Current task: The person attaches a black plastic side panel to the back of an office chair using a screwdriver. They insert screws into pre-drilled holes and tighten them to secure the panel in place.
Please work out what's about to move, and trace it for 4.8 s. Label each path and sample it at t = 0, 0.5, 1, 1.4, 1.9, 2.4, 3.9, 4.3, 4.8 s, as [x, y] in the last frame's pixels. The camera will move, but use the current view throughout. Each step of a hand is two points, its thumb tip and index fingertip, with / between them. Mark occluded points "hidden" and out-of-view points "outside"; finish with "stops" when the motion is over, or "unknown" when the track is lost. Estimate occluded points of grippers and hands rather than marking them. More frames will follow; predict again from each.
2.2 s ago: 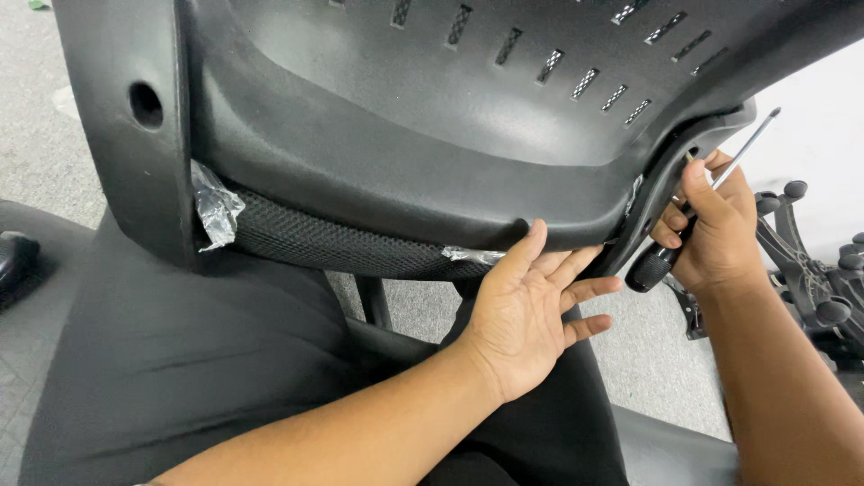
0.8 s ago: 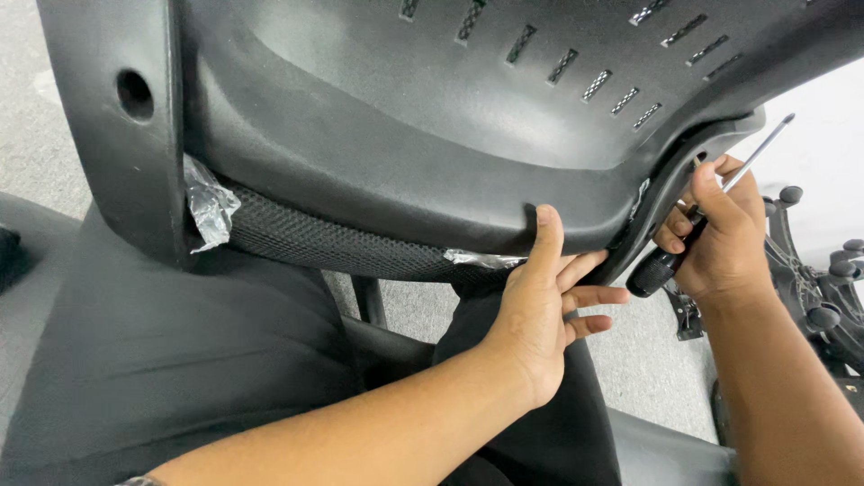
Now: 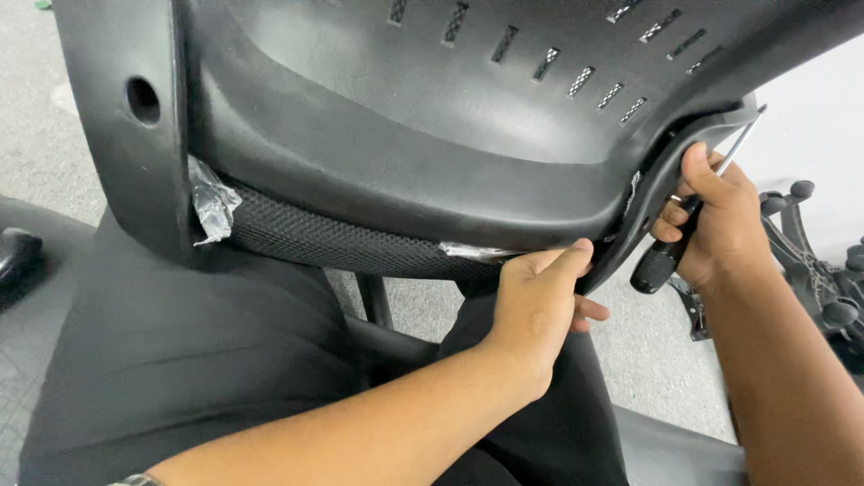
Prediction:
black-handled screwdriver: [690, 212] [682, 217] [685, 216] [680, 232] [681, 243] [722, 247] [703, 268] [698, 259] [706, 254]
black plastic armrest side panel: [666, 173] [689, 139] [681, 161] [686, 166] [684, 182] [687, 186] [681, 187] [691, 187] [691, 180]
black office chair with slotted back: [439, 92] [447, 73] [474, 51] [494, 17] outside [522, 8] [527, 1] stops
brass-colored screw: [689, 153] [691, 149] [691, 155] [692, 160] [692, 166] [703, 166] [703, 166] [703, 166] [701, 157]
left hand: [583, 242]/[591, 259] [699, 170]/[664, 178] [669, 166]/[662, 117] [682, 168]/[667, 148] [681, 173]/[658, 154] [686, 170]/[645, 165] [666, 173]/[649, 134] [671, 176]/[673, 140] [658, 175]/[692, 143]
right hand: [698, 143]/[688, 167] [686, 151]/[677, 157] [683, 145]/[690, 166] [677, 157]/[677, 179] [686, 169]/[691, 198] [748, 191]/[696, 196] [696, 228]/[648, 227] [695, 216]/[652, 211] [708, 217]/[659, 200]

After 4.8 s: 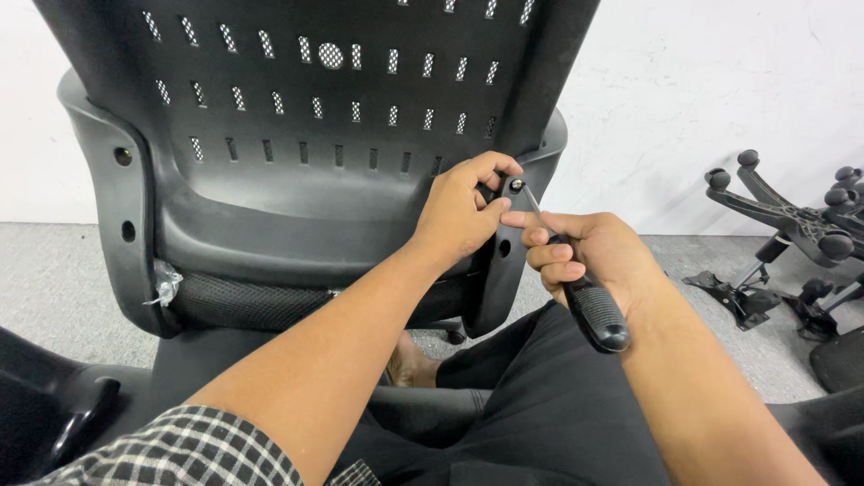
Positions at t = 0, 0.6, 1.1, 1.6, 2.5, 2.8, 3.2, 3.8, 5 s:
black-handled screwdriver: [559, 247] [565, 243] [560, 244] [587, 240] [592, 224] [590, 220] [596, 204] [594, 208] [597, 199]
left hand: [505, 204]/[515, 175] [519, 195]/[520, 178] [522, 187]/[523, 179] [525, 191]/[507, 183] [525, 197]/[505, 191] [524, 198]/[505, 199] [524, 197]/[504, 197] stops
right hand: [543, 221]/[510, 220] [541, 213]/[512, 216] [570, 210]/[543, 233] [601, 279]/[604, 249] [602, 261]/[613, 221] [613, 218]/[624, 223] [625, 235]/[636, 199] [618, 212]/[645, 199] [636, 199]/[630, 184]

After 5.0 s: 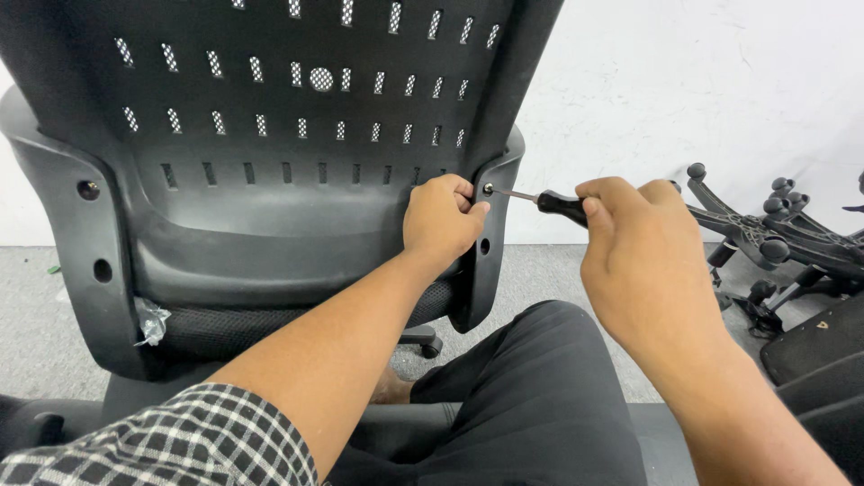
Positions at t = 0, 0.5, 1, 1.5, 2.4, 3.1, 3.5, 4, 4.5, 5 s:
black-handled screwdriver: [558, 205] [534, 217] [551, 216] [551, 208] [581, 209] [571, 234] [557, 244] [543, 215] [540, 206] [520, 220]
black plastic armrest side panel: [497, 204] [498, 203] [509, 170] [509, 170] [500, 199] [496, 198] [497, 197] [501, 201] [496, 209] [462, 247]
black office chair with slotted back: [305, 169] [305, 169] [305, 169] [305, 169] [305, 169] [305, 169] [305, 169] [305, 169] [297, 159] [256, 165]
left hand: [486, 207]/[474, 200] [485, 207]/[474, 198] [536, 213]/[537, 201] [535, 206]/[541, 194] [489, 204]/[482, 176] [488, 196]/[477, 183] [490, 188]/[473, 170] [494, 190]/[478, 181] [481, 206]/[472, 193] [449, 239]/[442, 220]
right hand: [592, 205]/[586, 191] [550, 218]/[556, 234] [586, 193]/[579, 242] [573, 213]/[591, 203] [633, 199]/[627, 207] [630, 241]/[597, 247] [587, 259]/[570, 255] [521, 232]/[519, 238] [516, 233]/[510, 204] [484, 222]/[487, 217]

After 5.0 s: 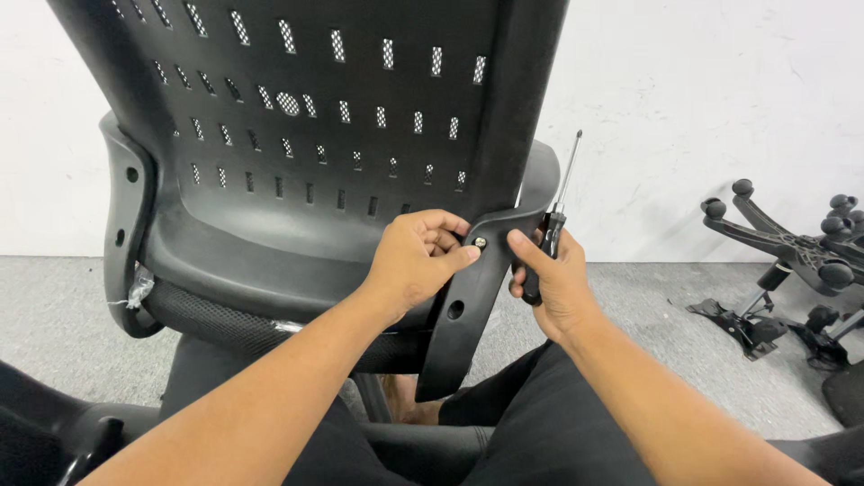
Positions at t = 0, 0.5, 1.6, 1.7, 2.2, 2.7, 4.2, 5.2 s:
black-handled screwdriver: [551, 232] [533, 254] [513, 263] [511, 260] [507, 261] [506, 264] [500, 282] [502, 280]
black plastic armrest side panel: [491, 259] [484, 259] [471, 253] [470, 256] [469, 248] [465, 254] stops
black office chair with slotted back: [297, 185] [286, 181] [282, 175] [282, 181] [290, 176] [285, 185] stops
brass-colored screw: [479, 243] [479, 243] [445, 250] [442, 251] [436, 249] [432, 249] hidden hidden
left hand: [478, 252]/[472, 233] [470, 257]/[463, 240] [455, 264]/[442, 240] [451, 264]/[439, 245] [453, 263]/[430, 243] [438, 254]/[426, 243] [427, 233]/[409, 262] [433, 242]/[407, 263]
right hand: [513, 235]/[517, 230] [517, 246]/[513, 252] [497, 261]/[494, 265] [494, 260]/[494, 266] [493, 256]/[476, 262] [494, 255]/[469, 267] [478, 268]/[484, 294] [477, 264]/[484, 291]

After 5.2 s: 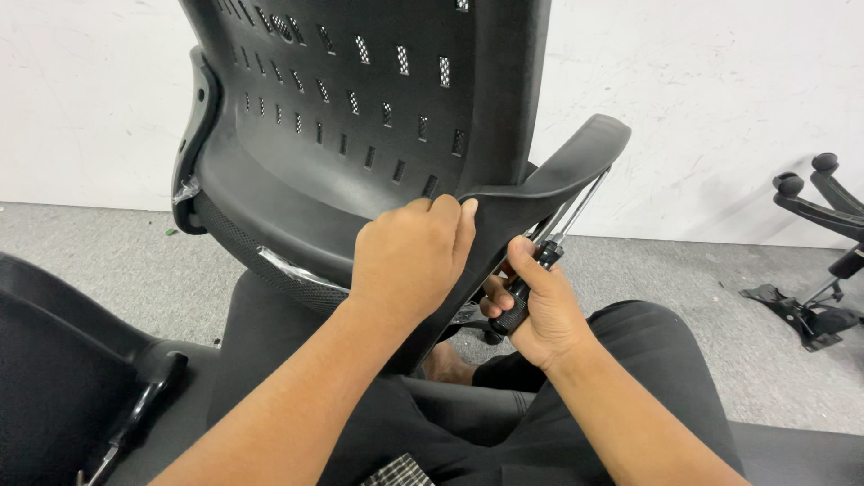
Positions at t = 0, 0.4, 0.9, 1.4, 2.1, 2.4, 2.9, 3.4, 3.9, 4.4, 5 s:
black-handled screwdriver: [547, 257] [550, 264] [560, 267] [541, 253] [539, 249] [538, 237] [430, 243] [282, 327] [206, 383] [217, 380] [225, 374]
black plastic armrest side panel: [504, 224] [501, 223] [498, 224] [495, 222] [495, 220] [494, 223] [482, 212] [416, 250] stops
brass-colored screw: hidden hidden [455, 222] hidden hidden hidden [370, 241] [188, 328] [120, 414] [103, 431] hidden
left hand: [474, 210]/[444, 232] [469, 216]/[445, 229] [469, 222]/[441, 227] [469, 215]/[439, 238] [464, 221]/[442, 227] [462, 214]/[439, 242] [351, 245]/[368, 259] [173, 329]/[185, 328] [100, 413]/[110, 408] [107, 445]/[99, 426] outside
right hand: [521, 237]/[526, 268] [514, 245]/[511, 269] [507, 261]/[521, 268] [480, 259]/[500, 261] [481, 253]/[498, 253] [483, 248]/[496, 257] [401, 264]/[413, 277] [288, 350]/[281, 316] [224, 398]/[212, 374] [232, 394]/[225, 371] [241, 391]/[237, 370]

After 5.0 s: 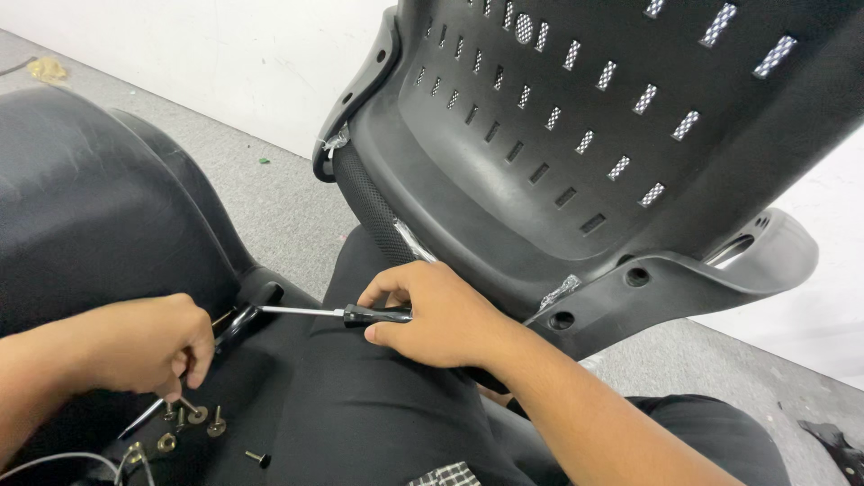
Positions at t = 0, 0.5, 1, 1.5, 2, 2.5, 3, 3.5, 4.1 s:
black-handled screwdriver: [360, 316] [369, 310] [382, 296] [396, 284] [406, 282] [426, 253] [444, 250] [612, 258] [631, 330]
brass-colored screw: [190, 408] [208, 396] [246, 283] [250, 273] [272, 270] [298, 272] [320, 272] [384, 273] [582, 290]
left hand: [174, 394]/[184, 389] [191, 390]/[183, 399] [223, 280]/[233, 278] [230, 272]/[242, 267] [249, 269]/[257, 261] [271, 274]/[280, 263] [300, 270]/[303, 261] [364, 275]/[377, 256] [579, 282]/[584, 266]
right hand: [374, 338]/[367, 316] [379, 334]/[372, 309] [395, 324]/[386, 297] [417, 314]/[406, 275] [427, 314]/[416, 276] [472, 273]/[459, 237] [488, 228]/[483, 235] [693, 269]/[671, 257] [647, 363]/[704, 369]

